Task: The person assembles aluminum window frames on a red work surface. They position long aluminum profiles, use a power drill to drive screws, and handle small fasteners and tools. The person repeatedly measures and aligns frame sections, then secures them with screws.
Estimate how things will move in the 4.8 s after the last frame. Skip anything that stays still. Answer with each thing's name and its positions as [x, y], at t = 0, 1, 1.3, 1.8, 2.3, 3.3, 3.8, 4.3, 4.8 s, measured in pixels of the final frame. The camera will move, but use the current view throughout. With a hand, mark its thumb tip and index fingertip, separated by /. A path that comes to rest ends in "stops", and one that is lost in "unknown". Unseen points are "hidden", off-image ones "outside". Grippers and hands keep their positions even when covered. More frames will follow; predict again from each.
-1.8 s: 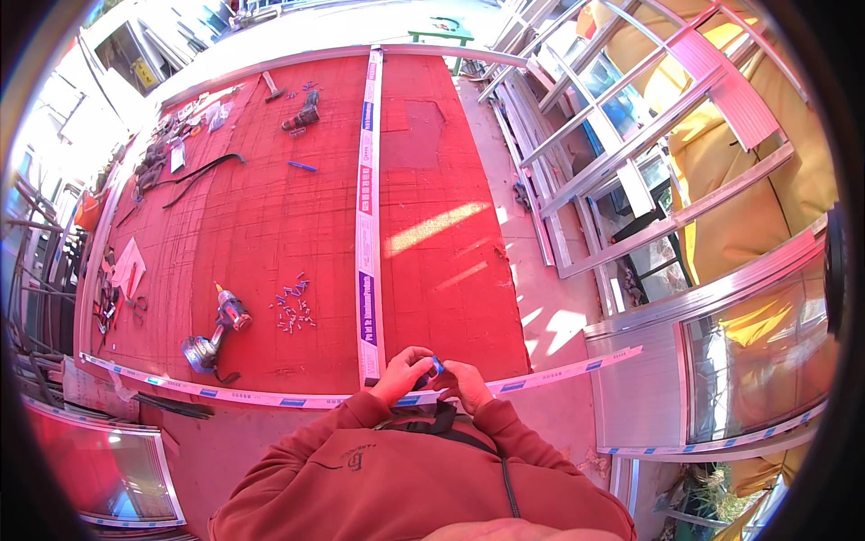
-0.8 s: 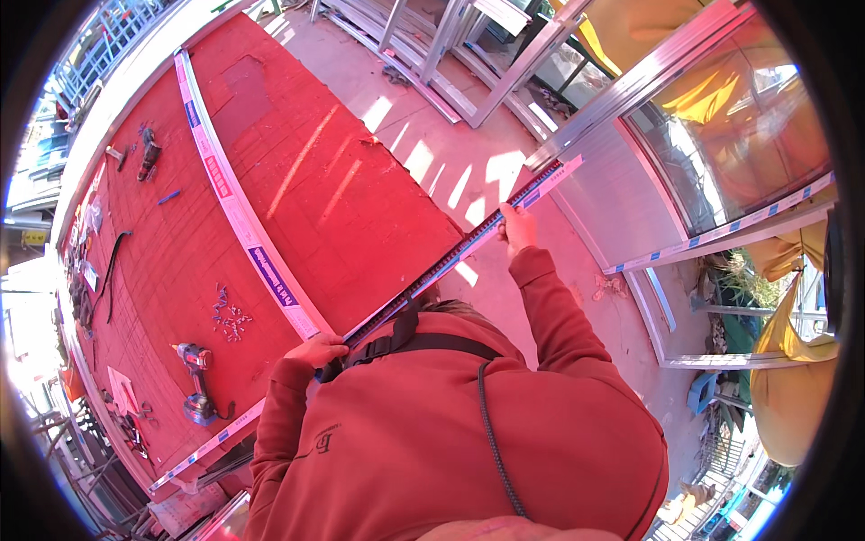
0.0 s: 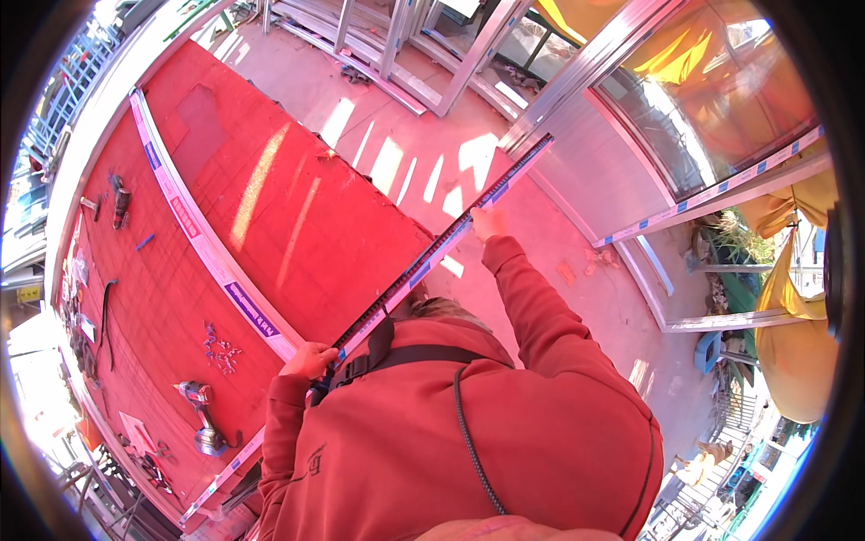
blue tape measure: [319, 388] [302, 417] [302, 418] [303, 419] [303, 417] [300, 413] [285, 395] [288, 366] [269, 351]
left hand: [335, 351]/[335, 364] [308, 386]/[305, 404] [308, 386]/[306, 404] [308, 386]/[306, 405] [308, 386]/[305, 404] [312, 383]/[315, 395] [272, 360]/[285, 362] [275, 343]/[279, 347] [276, 344]/[266, 343]
right hand: [471, 207]/[471, 215] [442, 250]/[448, 264] [438, 252]/[443, 266] [438, 251]/[443, 265] [438, 250]/[444, 263] [407, 261]/[412, 270] [368, 308]/[369, 310] [386, 327]/[387, 328] [413, 317]/[414, 319]

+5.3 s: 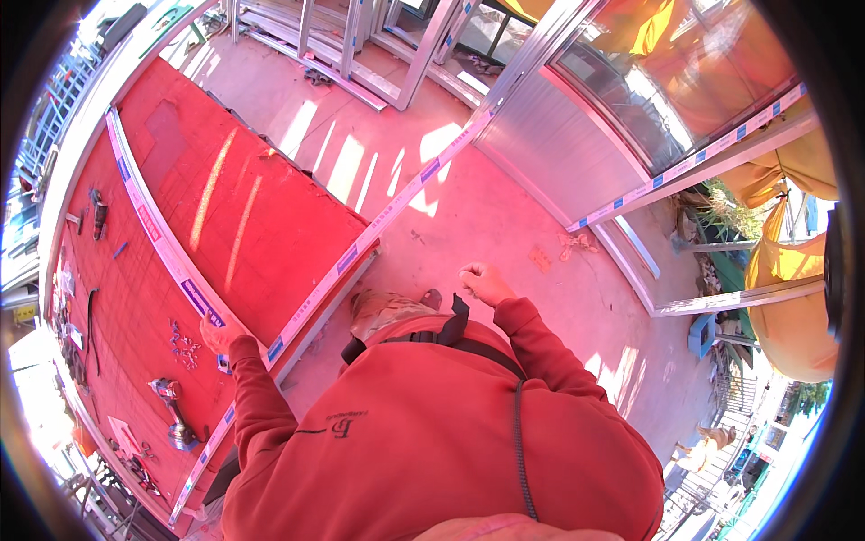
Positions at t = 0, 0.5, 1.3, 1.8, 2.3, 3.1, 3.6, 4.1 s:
left hand: [225, 313]/[211, 312] [417, 198]/[407, 192] [432, 148]/[428, 158] [398, 236]/[400, 252] [408, 223]/[412, 231] [416, 213]/[424, 233] [207, 109]/[205, 112] [119, 106]/[116, 111]
right hand: [460, 274]/[459, 278] [525, 214]/[526, 227] [506, 90]/[517, 98] [473, 67]/[483, 69] [412, 65]/[420, 63] [294, 55]/[302, 57] [259, 40]/[270, 40] [196, 32]/[196, 32]

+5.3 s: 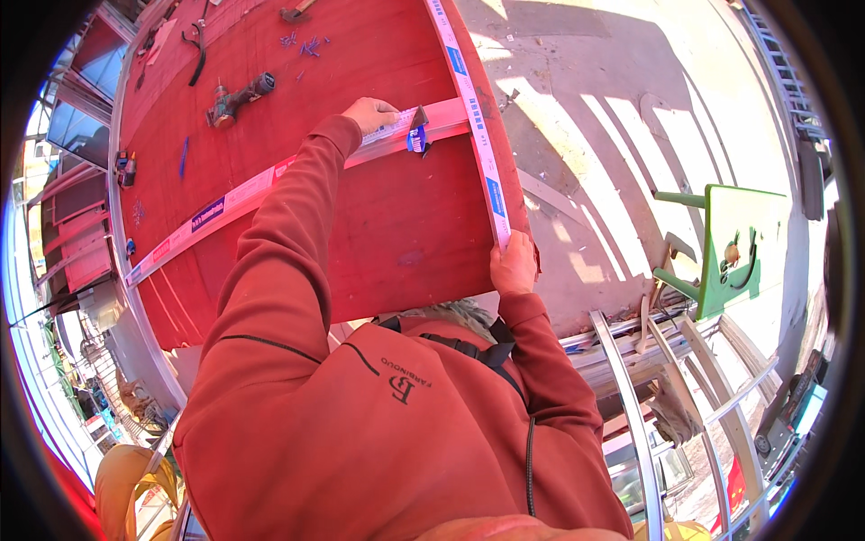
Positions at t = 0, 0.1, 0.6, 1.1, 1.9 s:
small metal jig with blue label: [418, 131] [413, 132] [439, 118] [434, 119] hidden
left hand: [400, 117]/[400, 115] [406, 120]/[404, 115] [455, 123]/[449, 114] [457, 120]/[448, 110] [481, 105]/[471, 113]
right hand: [497, 245]/[507, 237] [496, 242]/[508, 232] [466, 113]/[460, 101] [464, 115]/[461, 104] [514, 261]/[518, 269]

